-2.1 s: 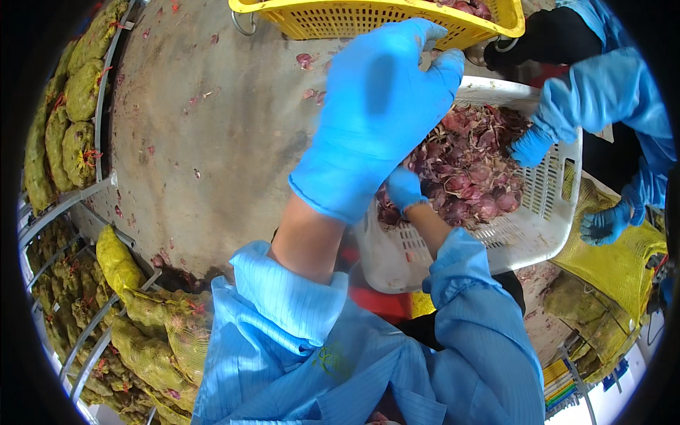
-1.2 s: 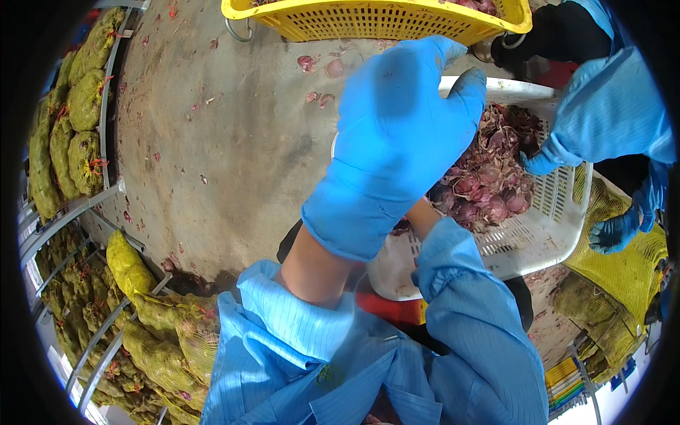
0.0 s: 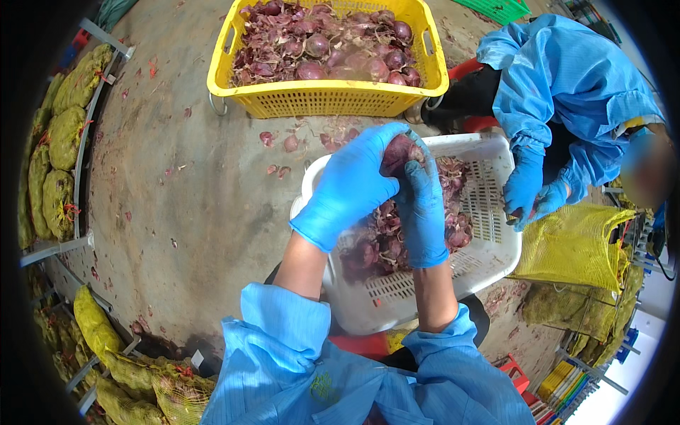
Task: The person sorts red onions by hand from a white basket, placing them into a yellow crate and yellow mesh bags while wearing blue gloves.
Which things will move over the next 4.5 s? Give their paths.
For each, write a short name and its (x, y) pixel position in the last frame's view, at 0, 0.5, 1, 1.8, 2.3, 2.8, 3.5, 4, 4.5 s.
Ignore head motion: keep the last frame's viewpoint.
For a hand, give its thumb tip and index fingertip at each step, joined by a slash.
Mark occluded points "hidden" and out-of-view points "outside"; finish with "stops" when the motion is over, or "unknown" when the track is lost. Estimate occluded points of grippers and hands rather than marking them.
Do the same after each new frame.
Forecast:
red onion: (398, 155) (404, 153) (399, 153) (370, 118) (303, 87) hidden hidden hidden hidden
red onion with loose skin: hidden hidden hidden hidden hidden hidden hidden (384, 215) (402, 172)
left hand: (391, 180)/(400, 128) (397, 168)/(404, 124) (395, 165)/(411, 133) (366, 138)/(358, 88) (333, 95)/(301, 73) (351, 112)/(354, 87) (366, 113)/(369, 92) (396, 187)/(394, 146) (393, 193)/(404, 141)
right hand: (411, 163)/(409, 138) (418, 148)/(405, 131) (417, 148)/(401, 135) (385, 110)/(367, 91) (373, 65)/(363, 63) (354, 230)/(351, 214) (348, 258)/(351, 232) (415, 197)/(388, 191) (412, 174)/(403, 152)

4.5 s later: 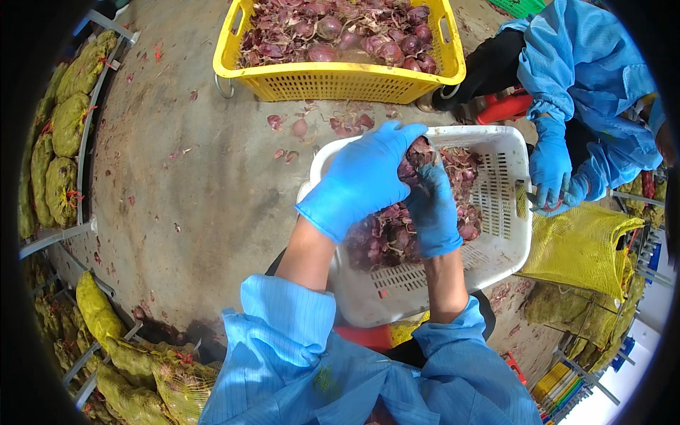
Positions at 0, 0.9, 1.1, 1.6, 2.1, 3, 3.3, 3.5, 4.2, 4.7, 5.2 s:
red onion with loose skin: (415, 161) (313, 103) (323, 110) (386, 143) (378, 242) (451, 252) (388, 240) (362, 238) (484, 265) (646, 276) hidden
red onion: hidden hidden hidden (418, 225) (476, 259) (494, 324) (588, 276) (629, 260) hidden hidden hidden
left hand: (405, 183)/(419, 129) (264, 94)/(301, 72) (280, 95)/(311, 75) (364, 92)/(393, 94) (368, 214)/(395, 206) (464, 234)/(466, 215) (385, 218)/(402, 217) (356, 215)/(375, 215) (495, 247)/(494, 240) (546, 272)/(538, 266) (426, 193)/(431, 189)
right hand: (427, 164)/(416, 140) (341, 190)/(341, 171) (341, 219)/(345, 202) (440, 221)/(423, 205) (504, 256)/(492, 232) (525, 316)/(518, 278) (594, 282)/(593, 271) (624, 256)/(639, 259) (588, 278)/(600, 254) (637, 279)/(651, 274) (578, 296)/(583, 287)

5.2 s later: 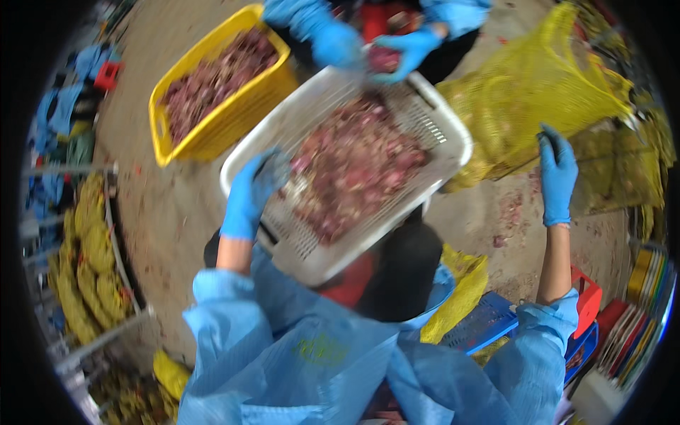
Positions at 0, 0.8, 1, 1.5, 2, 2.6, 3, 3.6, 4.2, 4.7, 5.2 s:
red onion: hidden hidden hidden (319, 209) (265, 148) (346, 235) (350, 251) (357, 255) (345, 262) (299, 220) (305, 233)
left hand: (257, 160)/(275, 153) (224, 133)/(225, 119) (224, 136)/(222, 127) (243, 149)/(241, 136) (270, 168)/(274, 129) (341, 249)/(360, 216) (344, 269)/(356, 231) (353, 275)/(373, 245) (331, 246)/(344, 228) (284, 202)/(302, 197) (294, 218)/(301, 216)
right hand: (540, 139)/(540, 125) (321, 252)/(323, 246) (325, 199)/(329, 194) (318, 192)/(316, 196) (275, 143)/(273, 141) (352, 235)/(356, 216) (356, 248)/(353, 230) (374, 248)/(365, 231) (362, 268)/(355, 239) (441, 303)/(444, 283) (439, 347)/(436, 341)

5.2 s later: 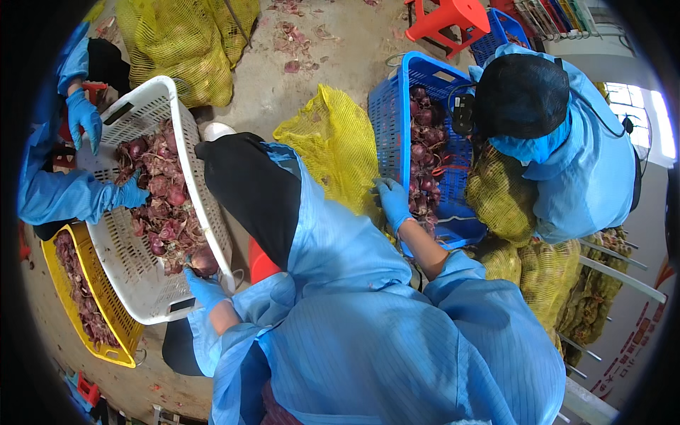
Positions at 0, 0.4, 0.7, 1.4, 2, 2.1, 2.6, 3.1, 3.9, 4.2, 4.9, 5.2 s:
red onion: (203, 261) (207, 260) (206, 260) (205, 255) (202, 256) (206, 250) (188, 256) (189, 265) (180, 210) (151, 89) (159, 40) outside
left hand: (184, 267)/(188, 258) (192, 262)/(195, 257) (191, 262)/(194, 256) (191, 260)/(195, 254) (188, 262)/(191, 255) (191, 257)/(195, 250) (166, 275)/(170, 252) (167, 291)/(171, 264) (177, 243)/(173, 227) (231, 225)/(222, 225) (230, 232)/(221, 232) (233, 233)/(221, 232)
right hand: (378, 181)/(373, 180) (371, 185)/(369, 186) (368, 182)/(366, 182) (366, 182)/(363, 182) (356, 181)/(353, 182) (358, 181)/(354, 180) (216, 209)/(205, 189) (188, 256)/(181, 238) (179, 189)/(172, 192) (149, 70)/(139, 74) (156, 19)/(156, 25) unknown

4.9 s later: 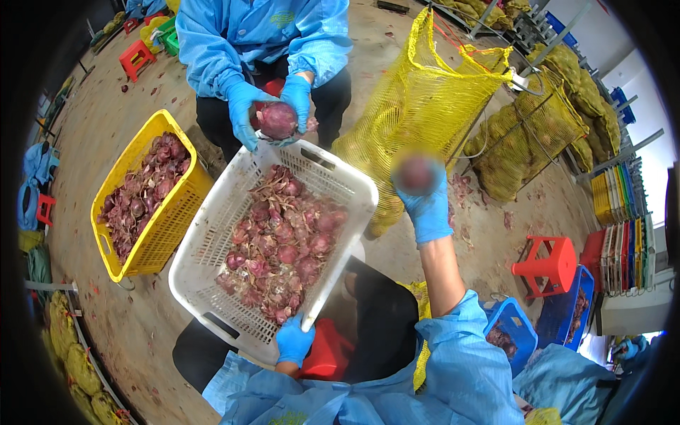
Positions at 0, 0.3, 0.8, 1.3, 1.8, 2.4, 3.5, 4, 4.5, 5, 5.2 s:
red onion: (415, 174) (434, 112) (441, 73) hidden hidden hidden hidden hidden hidden hidden hidden
left hand: (311, 324)/(302, 316) (312, 327)/(303, 317) (310, 333)/(302, 325) (310, 331)/(302, 324) (319, 328)/(307, 318) (329, 325)/(308, 307) (278, 312)/(243, 283) (279, 309)/(244, 286) (260, 310)/(237, 284) (267, 312)/(240, 288) (274, 315)/(243, 293)
right hand: (431, 161)/(419, 156) (450, 102)/(441, 96) (436, 81)/(442, 62) (478, 34)/(488, 26) (316, 263)/(313, 255) (288, 280)/(292, 267) (266, 303)/(252, 280) (260, 298)/(252, 286) (252, 300)/(240, 283) (254, 304)/(244, 288) (254, 306)/(246, 292)

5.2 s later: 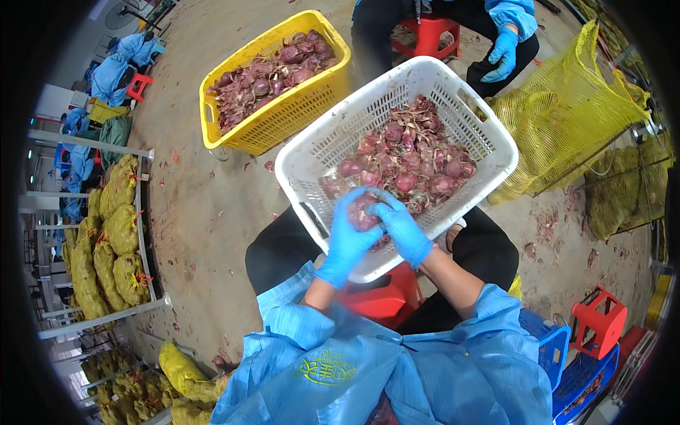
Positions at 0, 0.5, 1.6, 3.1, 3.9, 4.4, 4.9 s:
red onion: (364, 211) (250, 85) hidden hidden hidden hidden hidden
left hand: (386, 227)/(364, 193) (251, 109)/(256, 108) (347, 161)/(339, 150) (393, 158)/(399, 112) (378, 171)/(383, 157) (371, 154)/(375, 137) (350, 157)/(350, 140)
right hand: (374, 208)/(368, 192) (377, 205)/(376, 194) (387, 221)/(401, 208) (399, 127)/(395, 121) unknown

